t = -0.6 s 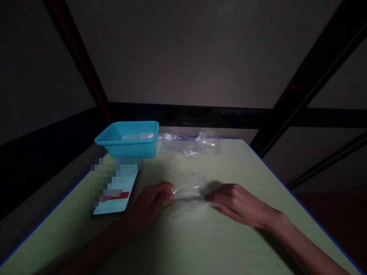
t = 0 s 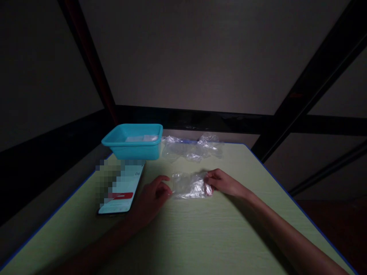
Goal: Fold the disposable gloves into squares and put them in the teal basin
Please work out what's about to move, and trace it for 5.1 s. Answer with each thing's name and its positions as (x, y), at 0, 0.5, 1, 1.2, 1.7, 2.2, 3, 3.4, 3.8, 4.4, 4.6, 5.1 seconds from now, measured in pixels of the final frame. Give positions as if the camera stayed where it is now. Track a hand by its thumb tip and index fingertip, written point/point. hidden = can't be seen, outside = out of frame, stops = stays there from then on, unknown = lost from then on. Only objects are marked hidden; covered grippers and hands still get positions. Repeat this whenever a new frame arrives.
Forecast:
left hand: (167, 192)/(171, 183) (167, 199)/(172, 180) (166, 190)/(168, 179) (165, 190)/(168, 180) (164, 193)/(170, 181) (165, 192)/(170, 180) (197, 192)/(199, 176) (197, 193)/(197, 177) (192, 193)/(191, 176) (187, 192)/(185, 175) (186, 191)/(180, 172) (174, 198)/(183, 172)
right hand: (205, 182)/(209, 189) (207, 180)/(208, 186) (205, 177)/(206, 186) (204, 178)/(205, 185) (205, 178)/(205, 180) (205, 177)/(206, 178) (198, 191)/(194, 175) (198, 191)/(195, 175) (197, 191)/(195, 175) (197, 193)/(199, 174) (197, 194)/(200, 174) (207, 182)/(202, 170)

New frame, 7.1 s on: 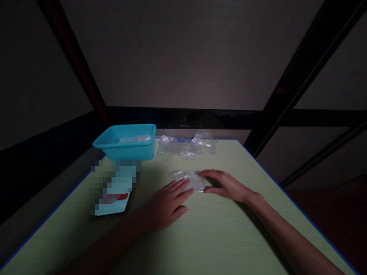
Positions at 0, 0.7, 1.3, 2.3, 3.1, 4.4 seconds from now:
clear disposable plastic glove: (190, 182) (188, 180) (188, 180) (192, 189) (190, 188) (189, 189)
left hand: (184, 210)/(193, 193) (184, 209)/(194, 192) (183, 206)/(192, 185) (185, 197)/(192, 200) (185, 181)/(187, 188) (180, 185)/(179, 180)
right hand: (203, 192)/(197, 177) (199, 192)/(199, 191) (202, 188)/(204, 192) (195, 192)/(193, 194) (192, 186)/(195, 190) (195, 182)/(195, 177)

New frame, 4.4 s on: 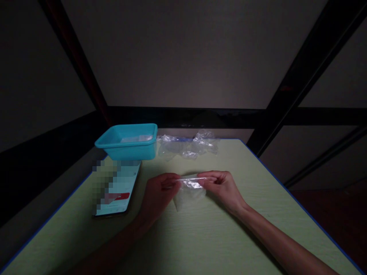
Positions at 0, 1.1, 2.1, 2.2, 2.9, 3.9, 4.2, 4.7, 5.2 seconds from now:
clear disposable plastic glove: (191, 189) (190, 189) (195, 188) (195, 187) (193, 184) (184, 199) (182, 195) (189, 204) (194, 194)
left hand: (181, 184)/(181, 180) (179, 184)/(182, 186) (188, 193)/(188, 181) (187, 192)/(187, 179) (186, 193)/(184, 171) (183, 186)/(189, 189) (180, 181)/(184, 179) (188, 189)/(195, 185) (190, 188)/(186, 172)
right hand: (197, 182)/(197, 177) (201, 182)/(198, 185) (201, 177)/(209, 170) (201, 180)/(207, 173) (197, 190)/(193, 172) (189, 214)/(176, 213) (200, 199)/(184, 191) (192, 197)/(192, 168) (196, 183)/(200, 165)

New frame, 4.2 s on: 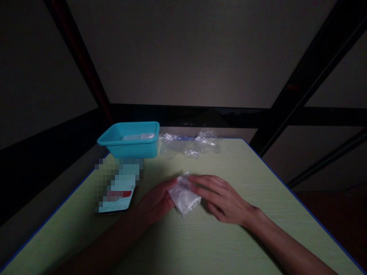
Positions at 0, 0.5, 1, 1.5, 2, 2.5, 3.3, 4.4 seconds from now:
clear disposable plastic glove: (185, 195) (191, 204) (197, 194) (200, 189) (197, 187) stops
left hand: (182, 180)/(186, 178) (191, 188)/(197, 184) (192, 187)/(188, 172) (196, 198)/(197, 181) (193, 197)/(195, 181) (191, 196)/(192, 178) (190, 196)/(184, 170) (190, 197)/(182, 166)
right hand: (203, 199)/(187, 191) (194, 196)/(195, 167) (199, 183)/(203, 165) (203, 178)/(209, 163) (201, 183)/(202, 159) (198, 194)/(192, 179) (199, 195)/(193, 168) (199, 195)/(193, 169)

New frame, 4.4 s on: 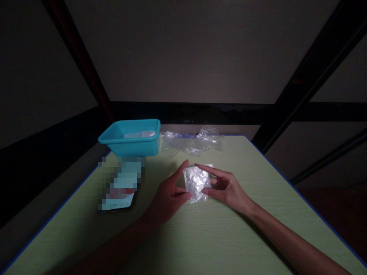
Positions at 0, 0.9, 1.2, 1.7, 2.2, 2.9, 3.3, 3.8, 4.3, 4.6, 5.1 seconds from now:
clear disposable plastic glove: (197, 183) (199, 179) (198, 181) (187, 152) (177, 138) (146, 111) (142, 112) (148, 136) (148, 136) (148, 136) (144, 133)
left hand: (192, 195)/(184, 163) (190, 195)/(188, 166) (188, 194)/(190, 168) (151, 151)/(160, 139) (148, 150)/(156, 140) (138, 113)/(142, 115) (141, 114)/(137, 115) (146, 124)/(148, 128) (147, 123)/(150, 124) (145, 122)/(147, 123) (147, 131)/(147, 129)
right hand: (201, 193)/(195, 166) (202, 185)/(197, 164) (201, 181)/(194, 168) (190, 149)/(187, 142) (180, 136)/(179, 130) (153, 122)/(161, 107) (152, 126)/(157, 108) (163, 133)/(165, 123) (163, 133)/(164, 123) (163, 133)/(164, 124) (168, 132)/(168, 123)

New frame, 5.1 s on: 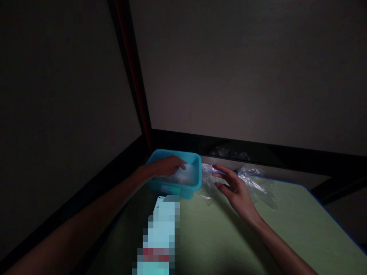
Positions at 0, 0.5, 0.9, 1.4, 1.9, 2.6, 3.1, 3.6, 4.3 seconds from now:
clear disposable plastic glove: (215, 183) (215, 183) (215, 183) (215, 183) (215, 183) (225, 193) (239, 233) (236, 231) (239, 227)
left hand: (185, 167)/(186, 167) (182, 180)/(188, 178) (195, 166)/(203, 163) (235, 237)/(250, 243) (219, 222)/(219, 210) (254, 270)/(271, 252) outside (223, 255)/(228, 253) (228, 264)/(235, 263)
right hand: (215, 182)/(214, 167) (224, 185)/(222, 170) (262, 204)/(257, 187) (253, 233)/(246, 220) (237, 222)/(232, 210) (251, 219)/(243, 197) (279, 274)/(270, 270) outside outside

